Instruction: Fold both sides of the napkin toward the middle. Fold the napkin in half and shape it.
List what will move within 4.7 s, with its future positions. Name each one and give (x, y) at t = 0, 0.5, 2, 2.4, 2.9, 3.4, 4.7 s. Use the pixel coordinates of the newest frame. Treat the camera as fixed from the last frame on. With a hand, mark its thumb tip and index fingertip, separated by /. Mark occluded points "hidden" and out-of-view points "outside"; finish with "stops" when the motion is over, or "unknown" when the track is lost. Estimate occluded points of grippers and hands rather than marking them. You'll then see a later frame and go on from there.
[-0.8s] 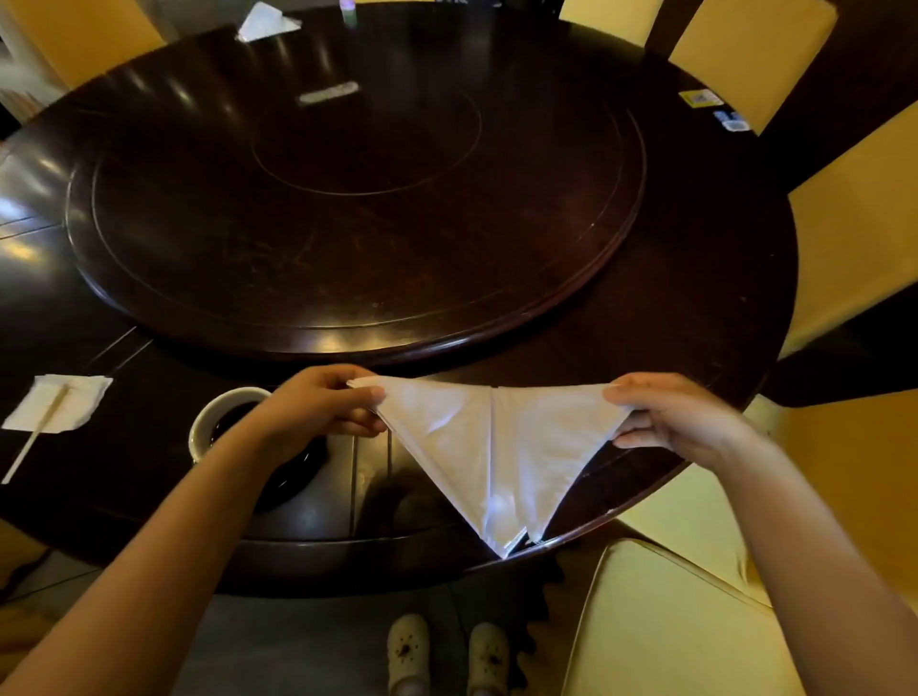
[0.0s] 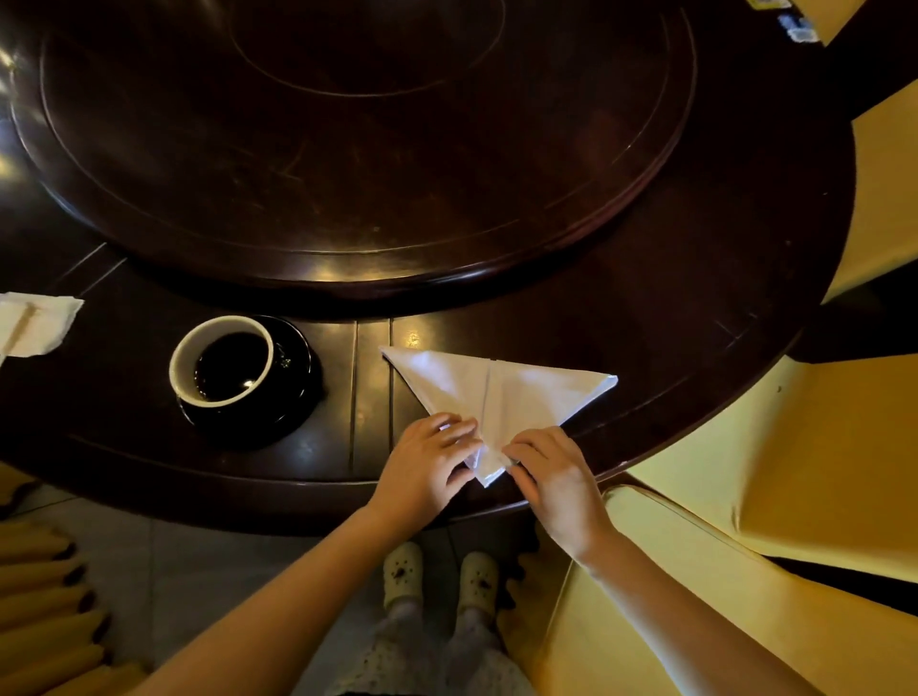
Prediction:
left hand: (474, 468)/(477, 449) (473, 464)/(475, 453) (480, 457)/(479, 437) (496, 471)/(487, 455) (491, 462)/(485, 458) (460, 461)/(459, 445) (441, 433)/(439, 455)
right hand: (509, 464)/(505, 453) (496, 475)/(495, 455) (493, 452)/(491, 446) (565, 379)/(554, 357) (565, 417)/(563, 375) (619, 453)/(607, 449) (481, 313)/(484, 318)

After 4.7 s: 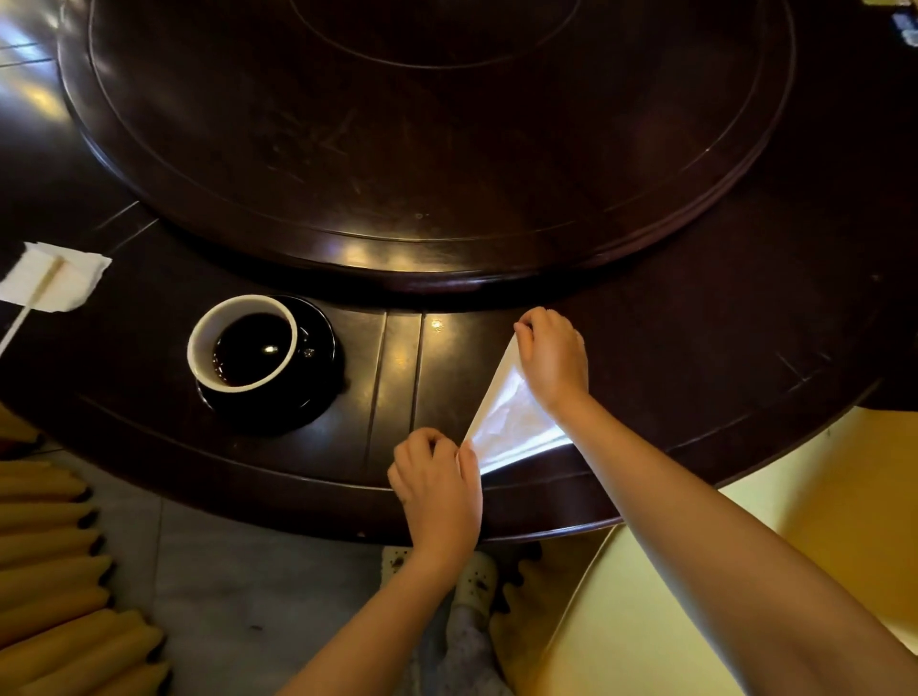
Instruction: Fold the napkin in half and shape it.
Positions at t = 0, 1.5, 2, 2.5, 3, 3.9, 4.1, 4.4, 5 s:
white cloth napkin: (516, 415) (526, 413) (528, 401) (521, 391) (514, 412) (393, 405) (380, 385) (384, 386) (403, 393)
left hand: (465, 447)/(459, 468) (514, 403)/(472, 359) (528, 459)/(503, 399) (533, 467)/(504, 400) (515, 397)/(534, 393) (367, 455)/(366, 466) (375, 444)/(367, 450) (375, 464)/(364, 439) (375, 486)/(365, 465)
right hand: (522, 320)/(523, 326) (506, 347)/(496, 304) (542, 337)/(540, 299) (546, 438)/(532, 406) (506, 324)/(520, 364) (421, 375)/(441, 372) (401, 345)/(390, 348) (406, 340)/(388, 316) (431, 315)/(422, 325)

